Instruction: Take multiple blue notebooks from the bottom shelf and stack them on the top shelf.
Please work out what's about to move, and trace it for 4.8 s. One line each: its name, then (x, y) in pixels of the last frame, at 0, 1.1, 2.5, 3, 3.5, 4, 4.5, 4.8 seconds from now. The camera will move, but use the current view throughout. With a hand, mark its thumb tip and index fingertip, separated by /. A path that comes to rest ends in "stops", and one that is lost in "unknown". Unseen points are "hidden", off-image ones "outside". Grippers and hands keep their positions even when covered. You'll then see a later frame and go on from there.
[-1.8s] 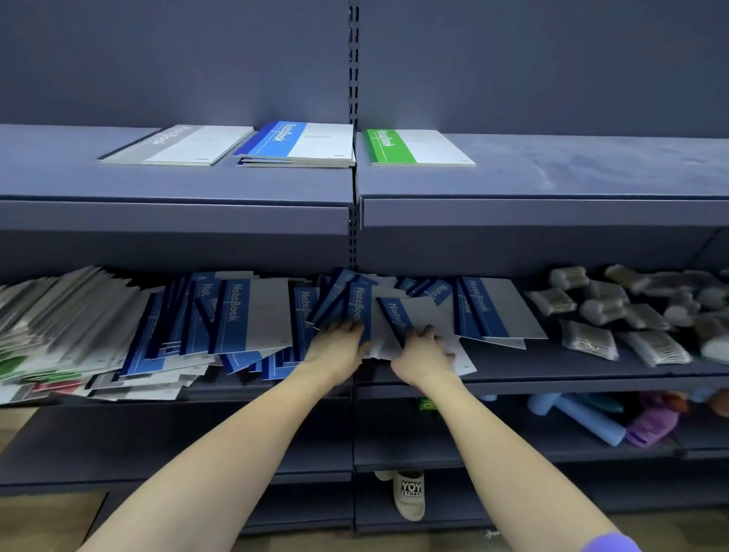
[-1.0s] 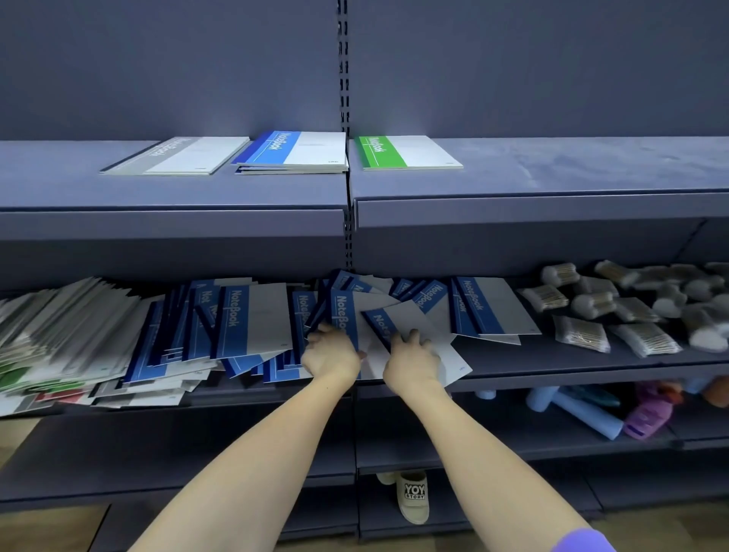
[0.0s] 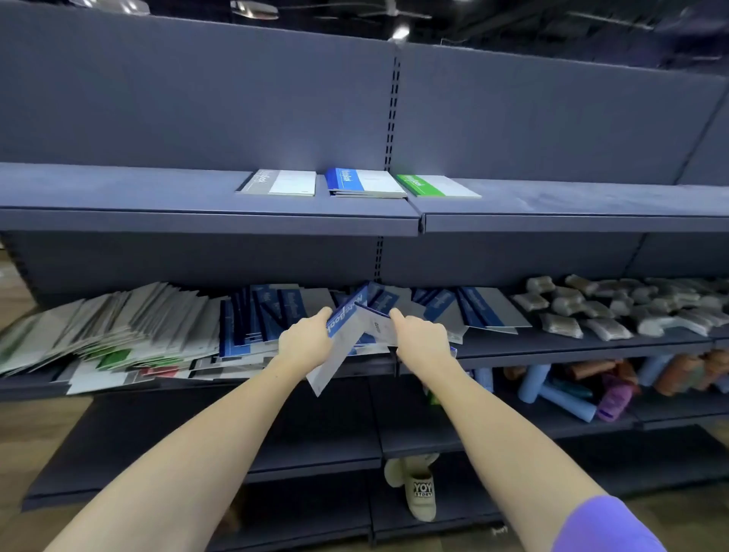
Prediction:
blue and white notebook: (339, 341) (338, 117) (347, 148) (344, 149) (335, 143) (341, 147) (360, 148) (372, 155)
blue and white notebook: (378, 324) (381, 97) (360, 150) (342, 159) (354, 145) (357, 148) stops
left hand: (316, 333)/(328, 317) (298, 140)/(305, 115) (302, 164)/(317, 158) (301, 158)/(310, 162) (298, 152)/(304, 158) (304, 152)/(310, 158) (320, 149)/(325, 154) (353, 170)/(350, 170)
right hand: (412, 340)/(399, 318) (437, 149)/(422, 111) (352, 170)/(365, 187) (345, 174)/(347, 179) (312, 184)/(313, 182) (328, 183)/(341, 183) (366, 144)/(368, 161) (387, 154)/(382, 167)

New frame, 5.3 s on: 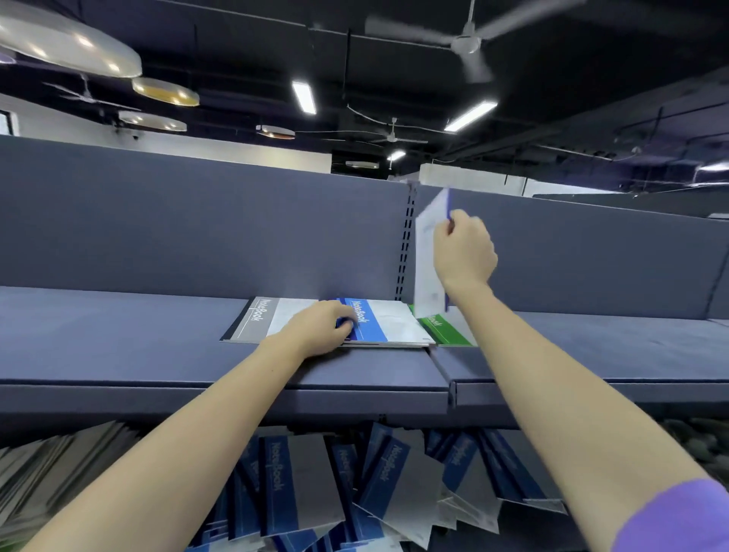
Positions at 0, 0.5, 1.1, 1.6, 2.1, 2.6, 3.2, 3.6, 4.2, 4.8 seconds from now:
blue and white notebook: (432, 256) (391, 329) (376, 321) (376, 319) (388, 320) (381, 321) stops
left hand: (345, 322)/(356, 324) (324, 313)/(331, 320) (345, 321)/(350, 319) (366, 336)/(347, 329) (374, 340)/(364, 330) (403, 392)/(386, 376) (458, 476)/(465, 464) (379, 540)/(376, 528) outside/(409, 498) (405, 518)/(398, 510)
right hand: (455, 222)/(447, 230) (382, 324)/(380, 331) (386, 313)/(384, 316) (398, 312)/(401, 326) (429, 328)/(418, 321) (422, 362)/(424, 371) (490, 426)/(499, 432) (443, 526)/(446, 523) (455, 521)/(458, 491) (465, 524)/(451, 490)

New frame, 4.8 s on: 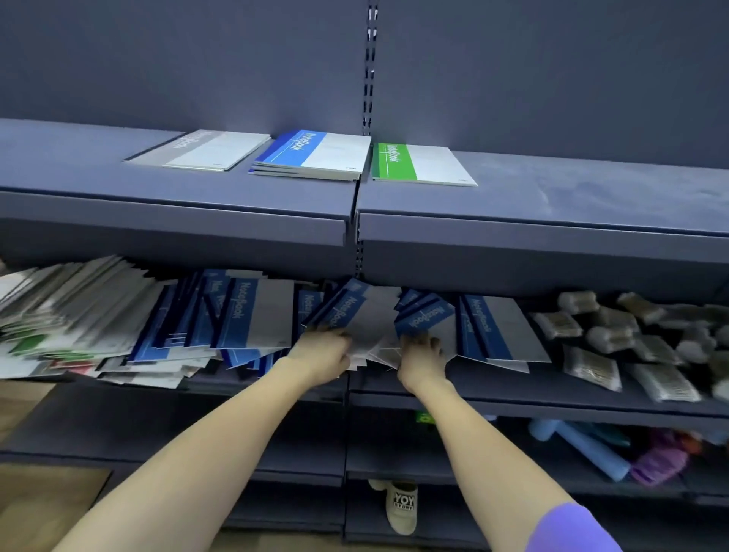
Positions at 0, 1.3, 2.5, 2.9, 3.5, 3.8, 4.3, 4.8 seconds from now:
blue and white notebook: (359, 319) (273, 279) (229, 17) (252, 53) (315, 142) (309, 138) (312, 147) (312, 147)
blue and white notebook: (428, 324) (353, 278) (300, 125) (304, 140) hidden hidden hidden hidden
left hand: (343, 352)/(343, 346) (249, 221)/(265, 216) (156, 0)/outside (188, 46)/(209, 12) (319, 159)/(325, 165) (311, 154)/(322, 159) (389, 265)/(396, 262) (348, 350)/(361, 342)
right hand: (411, 366)/(409, 339) (386, 242)/(364, 224) (326, 121)/(313, 121) (310, 158)/(309, 151) (361, 130)/(353, 141) (358, 148)/(340, 158) (465, 204)/(460, 205) (410, 357)/(414, 349)

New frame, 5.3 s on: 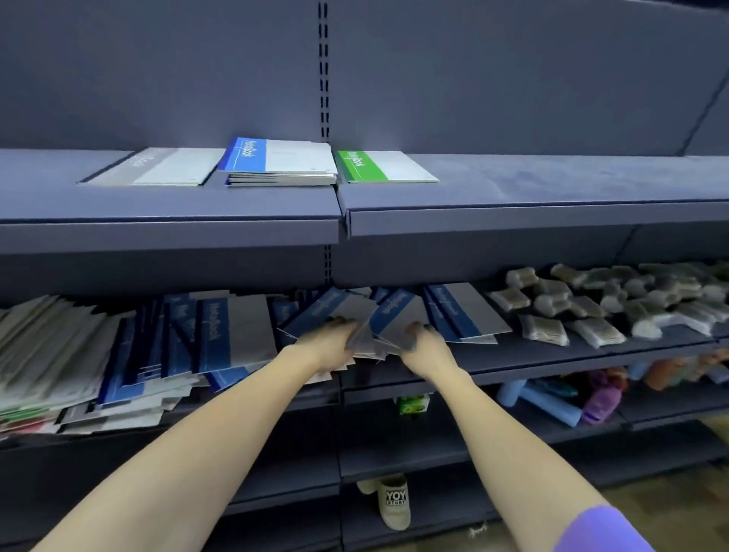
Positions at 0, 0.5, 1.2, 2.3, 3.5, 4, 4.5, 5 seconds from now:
blue and white notebook: (333, 316) (333, 320) (341, 325) (336, 359) outside (269, 92) (289, 158) hidden
blue and white notebook: (399, 319) (397, 317) (403, 322) (402, 361) (311, 44) (325, 88) (335, 103) (278, 153)
left hand: (354, 342)/(355, 330) (353, 361)/(356, 326) (355, 362)/(357, 333) (301, 387)/(341, 367) outside (191, 113)/(238, 85) (294, 169)/(284, 167) (205, 117)/(209, 118)
right hand: (404, 354)/(409, 338) (394, 354)/(401, 327) (400, 361)/(398, 349) (418, 384)/(409, 372) (380, 40)/(356, 17) (368, 104)/(345, 80) (372, 127)/(350, 101) (265, 169)/(262, 152)

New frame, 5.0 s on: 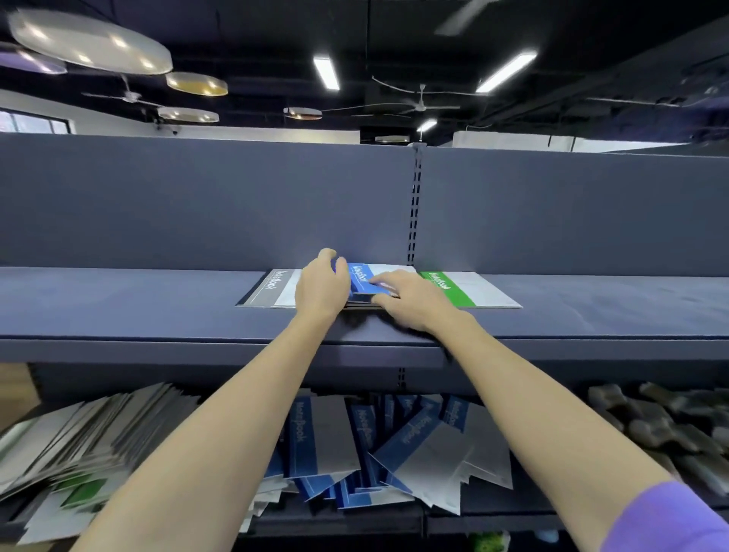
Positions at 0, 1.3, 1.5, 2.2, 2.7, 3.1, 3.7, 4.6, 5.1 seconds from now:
blue and white notebook: (553, 430) (553, 430) (553, 430) (555, 430) (548, 441) (554, 469) (540, 481) (491, 480) (458, 338)
blue and white notebook: (524, 441) (524, 441) (524, 441) (524, 441) (519, 453) (513, 461) (503, 464) (470, 491) (417, 383)
left hand: (336, 259)/(335, 257) (500, 482)/(503, 478) (482, 502)/(482, 487) (542, 486)/(527, 455) (557, 501)/(535, 471) (569, 526)/(548, 492) (525, 535)/(534, 477) (441, 512)/(465, 490) (387, 367)/(383, 377)
right hand: (377, 297)/(371, 281) (546, 490)/(548, 485) (536, 508)/(536, 492) (564, 484)/(568, 465) (578, 497)/(572, 486) (590, 532)/(577, 495) (586, 535)/(559, 490) (542, 522)/(494, 499) (475, 373)/(497, 383)

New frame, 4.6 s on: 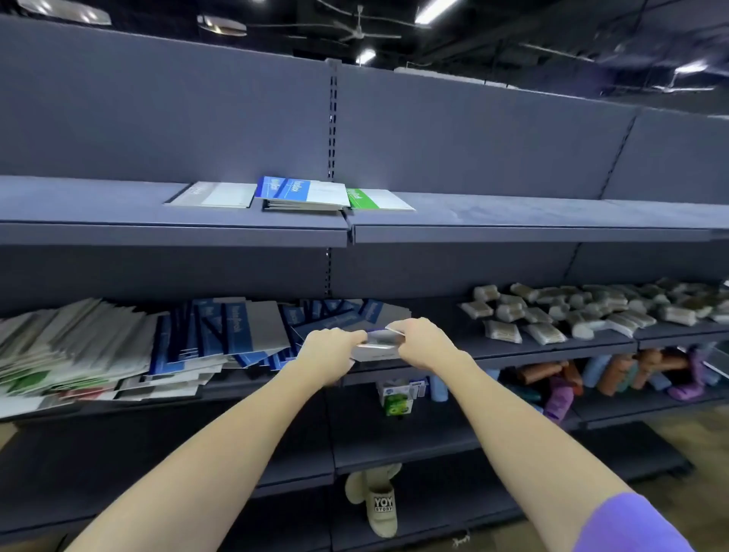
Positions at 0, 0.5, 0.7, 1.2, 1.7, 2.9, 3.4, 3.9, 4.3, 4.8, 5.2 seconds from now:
blue and white notebook: (385, 337) (349, 222) (347, 184) (324, 148) (304, 187) hidden hidden hidden hidden hidden hidden
blue and white notebook: (370, 346) (323, 259) (305, 220) (272, 128) (260, 132) (307, 187) (301, 188) stops
blue and white notebook: (330, 322) (330, 322) (330, 322) (330, 322) (330, 322) (330, 322) (330, 322) (330, 322) (340, 332) (319, 327) (317, 338)
blue and white notebook: (387, 313) (387, 313) (387, 313) (387, 313) (387, 313) (387, 313) (387, 313) (387, 313) (387, 313) (388, 321) (398, 331)
left hand: (343, 350)/(362, 336) (292, 229)/(291, 239) (255, 179)/(250, 193) (214, 114)/(219, 131) (222, 127)/(229, 133) (309, 198)/(300, 199) (358, 269)/(354, 269) (328, 357)/(333, 347) (340, 358)/(339, 343) (355, 352)/(341, 333) (368, 368)/(352, 335)
right hand: (410, 346)/(381, 339) (357, 232)/(368, 233) (350, 183)/(364, 192) (345, 153)/(329, 137) (280, 192)/(295, 192) (347, 189)/(341, 196) (380, 264)/(378, 265) (381, 355)/(380, 350) (387, 351)/(389, 341) (382, 347)/(384, 336) (386, 358)/(392, 340)

